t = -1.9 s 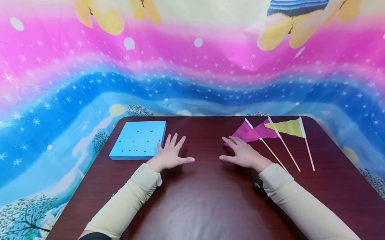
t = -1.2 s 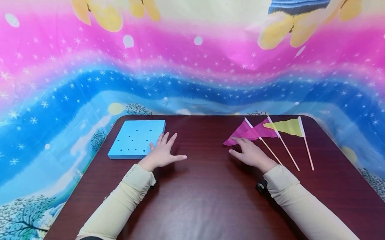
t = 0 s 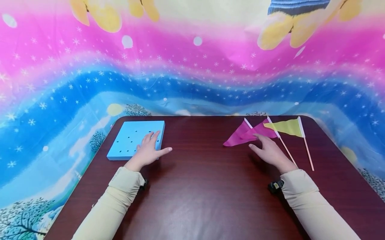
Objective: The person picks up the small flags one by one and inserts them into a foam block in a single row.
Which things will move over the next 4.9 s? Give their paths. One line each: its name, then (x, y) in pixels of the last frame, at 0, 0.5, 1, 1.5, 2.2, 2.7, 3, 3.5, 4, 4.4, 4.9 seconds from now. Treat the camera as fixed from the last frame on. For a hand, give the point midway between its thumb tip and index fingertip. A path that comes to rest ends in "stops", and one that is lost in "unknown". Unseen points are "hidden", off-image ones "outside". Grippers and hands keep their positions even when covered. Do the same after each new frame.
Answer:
left hand: (166, 139) (159, 137) (153, 136) (145, 136) (133, 135) (126, 136) (124, 138) (117, 144) stops
right hand: (254, 140) (263, 140) (279, 139) (283, 145) (281, 149) (280, 151) (278, 154) stops

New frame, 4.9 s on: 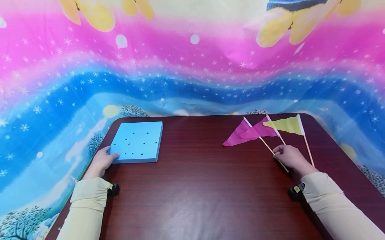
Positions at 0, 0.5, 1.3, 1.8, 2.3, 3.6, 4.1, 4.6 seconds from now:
blue foam block with holes: (137, 141) (139, 141) (153, 142) (159, 142) (163, 142) (172, 141) (182, 139) hidden
pink triangular flag on a stick: (247, 133) (250, 130) (252, 122) (252, 121) (252, 121) (268, 111) (271, 101) (253, 96)
right hand: (278, 155) (278, 153) (273, 150) (273, 150) (273, 150) (278, 145) (269, 137) (250, 129)

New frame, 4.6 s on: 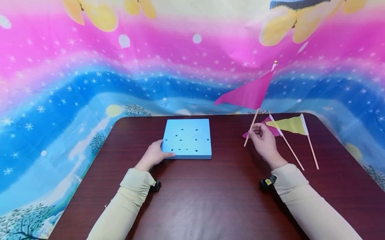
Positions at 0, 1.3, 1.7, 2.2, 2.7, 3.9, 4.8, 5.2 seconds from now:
pink triangular flag on a stick: (256, 95) (228, 98) (223, 100) (221, 101) (226, 100) stops
right hand: (253, 129) (216, 124) (214, 126) (213, 128) (214, 129) (244, 128) (266, 131) (274, 133)

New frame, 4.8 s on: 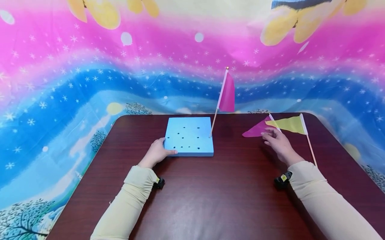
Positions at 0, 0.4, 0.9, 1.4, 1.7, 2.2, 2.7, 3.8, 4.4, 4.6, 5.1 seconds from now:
pink triangular flag on a stick: (264, 127) (264, 127) (264, 127) (264, 127) (264, 127) (264, 127) (267, 129) (266, 126) (268, 115) (268, 113) (264, 104)
right hand: (266, 130) (274, 132) (285, 137) (291, 141) (293, 142) (295, 147) (295, 149) (294, 149) (285, 143) (282, 143) (268, 138)

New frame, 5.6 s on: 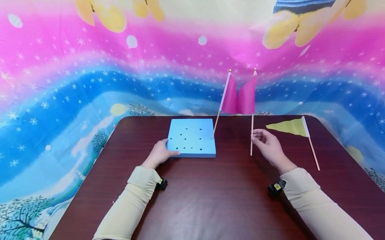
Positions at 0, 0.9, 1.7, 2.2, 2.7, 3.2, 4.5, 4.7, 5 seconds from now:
pink triangular flag on a stick: (248, 100) (222, 102) (204, 100) (200, 104) (199, 107) (201, 110) (195, 114) stops
right hand: (254, 135) (231, 134) (213, 127) (207, 125) (205, 124) (203, 125) (204, 130) (207, 130) (215, 130)

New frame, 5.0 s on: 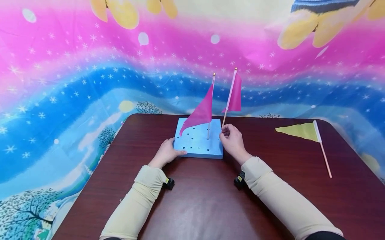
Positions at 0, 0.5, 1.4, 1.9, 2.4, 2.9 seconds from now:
right hand: (223, 131) (236, 131) (260, 130) (274, 133) (290, 137) (303, 142)

